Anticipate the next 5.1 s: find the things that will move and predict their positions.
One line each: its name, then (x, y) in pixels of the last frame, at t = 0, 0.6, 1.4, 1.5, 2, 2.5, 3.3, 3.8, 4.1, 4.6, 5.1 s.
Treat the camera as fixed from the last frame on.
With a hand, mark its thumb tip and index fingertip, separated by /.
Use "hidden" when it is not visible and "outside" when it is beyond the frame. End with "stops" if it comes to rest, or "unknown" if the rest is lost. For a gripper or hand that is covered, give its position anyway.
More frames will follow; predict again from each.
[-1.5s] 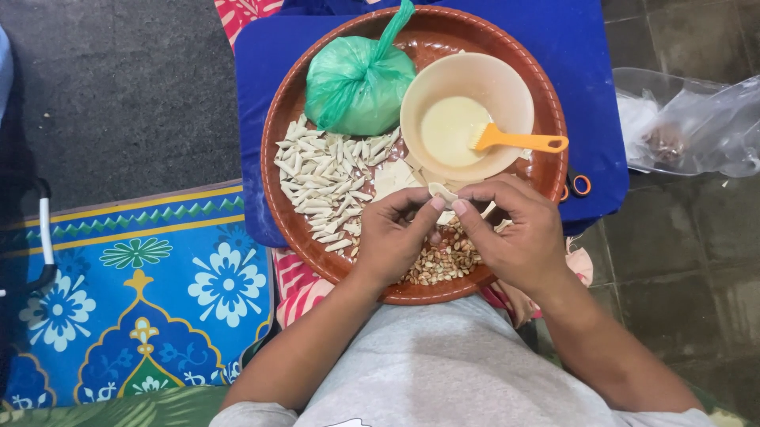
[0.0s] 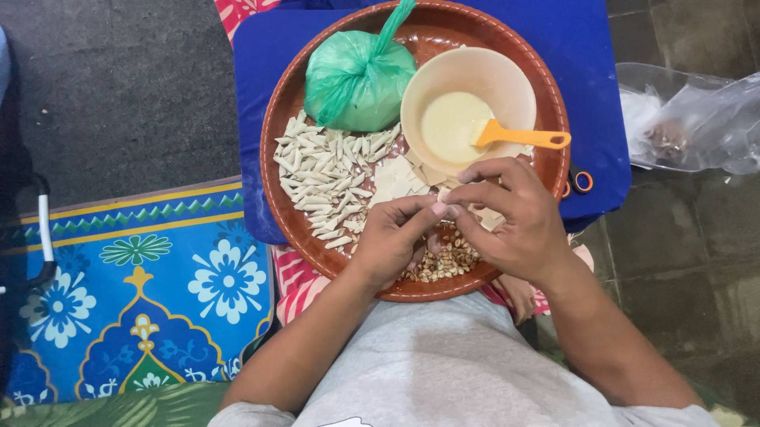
small pale dough wrapper: (446, 204) (445, 200) (451, 203) (452, 205) (450, 205) (453, 205) (457, 203) stops
right hand: (452, 201)/(447, 195) (457, 205)/(461, 196) (454, 211)/(458, 188) (459, 217)/(460, 191) (458, 218)/(454, 204) (461, 215)/(458, 211) (460, 213)/(459, 211) (470, 214)/(470, 210) (470, 223)/(467, 226) (468, 217)/(461, 220) (461, 216)/(463, 215)

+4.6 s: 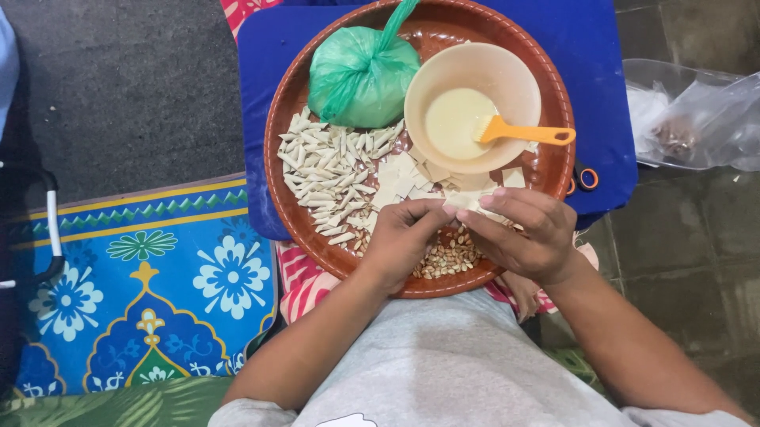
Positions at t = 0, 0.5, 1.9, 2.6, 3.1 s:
left hand: (456, 207)/(460, 209) (437, 198)/(454, 213) (466, 229)/(468, 211) (455, 215)/(459, 208) (454, 220)/(463, 213)

